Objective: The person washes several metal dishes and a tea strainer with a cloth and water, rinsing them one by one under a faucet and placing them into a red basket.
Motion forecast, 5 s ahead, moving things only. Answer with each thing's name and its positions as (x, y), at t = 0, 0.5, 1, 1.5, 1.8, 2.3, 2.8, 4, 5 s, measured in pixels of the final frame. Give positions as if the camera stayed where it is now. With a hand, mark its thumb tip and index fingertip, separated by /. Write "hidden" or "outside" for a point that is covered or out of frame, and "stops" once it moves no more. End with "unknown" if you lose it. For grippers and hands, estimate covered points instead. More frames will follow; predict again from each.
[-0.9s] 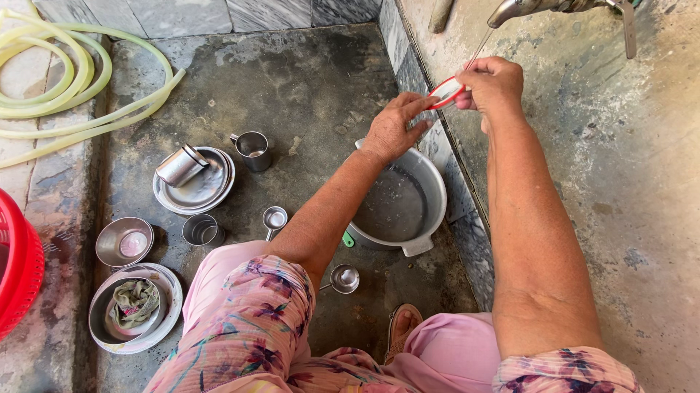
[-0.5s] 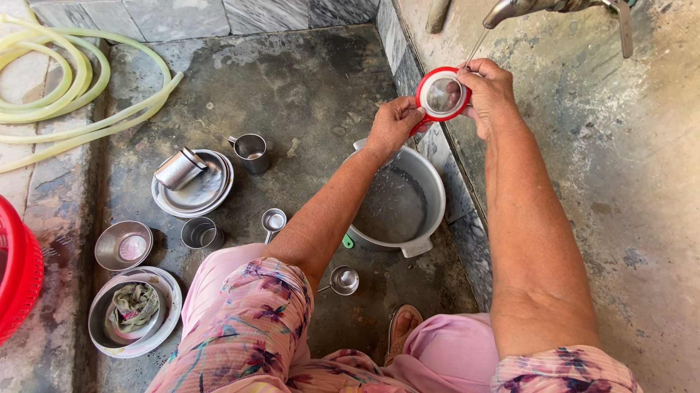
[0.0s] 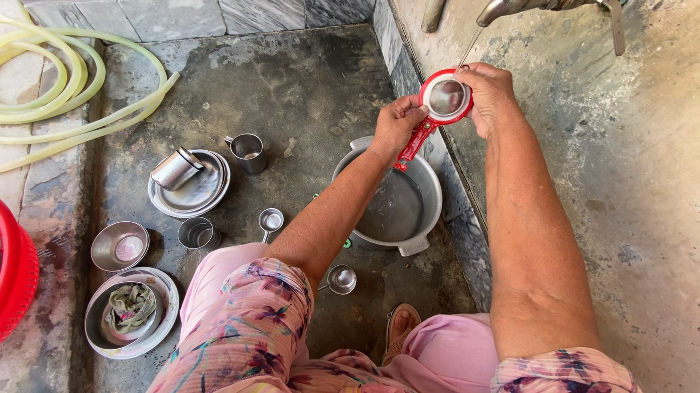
red tea strainer: (442, 102) (442, 90) (444, 92) (439, 97) (441, 97) (431, 108) (425, 92) (439, 106) (454, 58)
left hand: (426, 106)/(432, 104) (422, 117)/(424, 132) (422, 123)/(436, 126) (423, 124)/(422, 116) (414, 126)/(415, 112) (415, 115)/(407, 117) (407, 96)/(399, 95) (425, 122)/(427, 118) (422, 124)/(429, 122)
right hand: (457, 71)/(456, 71) (461, 62)/(456, 53) (465, 59)/(460, 55) (436, 92)/(458, 76) (464, 71)/(464, 67) (437, 97)/(434, 78) (435, 86)/(448, 76) (454, 102)/(450, 84) (460, 67)/(474, 57)

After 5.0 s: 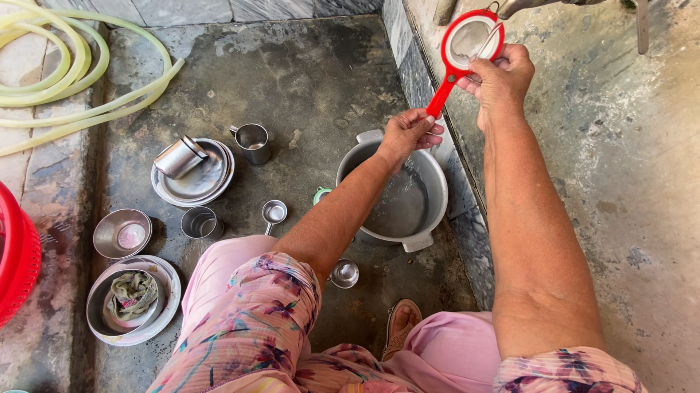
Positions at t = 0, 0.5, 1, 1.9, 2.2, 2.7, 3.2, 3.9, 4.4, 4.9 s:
red tea strainer: (467, 49) (442, 61) (441, 55) (448, 105) (434, 91) (447, 82) (436, 113) (426, 112) (441, 93) (453, 90)
left hand: (431, 117)/(438, 115) (441, 134)/(440, 148) (436, 100)/(439, 91) (423, 123)/(429, 117) (415, 112)/(422, 111) (431, 121)/(424, 92) (416, 126)/(424, 134) (399, 116)/(404, 120) (415, 123)/(421, 120) (424, 134)/(433, 125)
right hand: (474, 59)/(489, 49) (438, 107)/(435, 100) (465, 80)/(450, 83) (475, 88)/(472, 84) (453, 77)/(447, 68) (465, 69)/(469, 59) (459, 90)/(459, 77) (437, 115)/(443, 99) (456, 80)/(459, 66) (466, 77)/(467, 62)

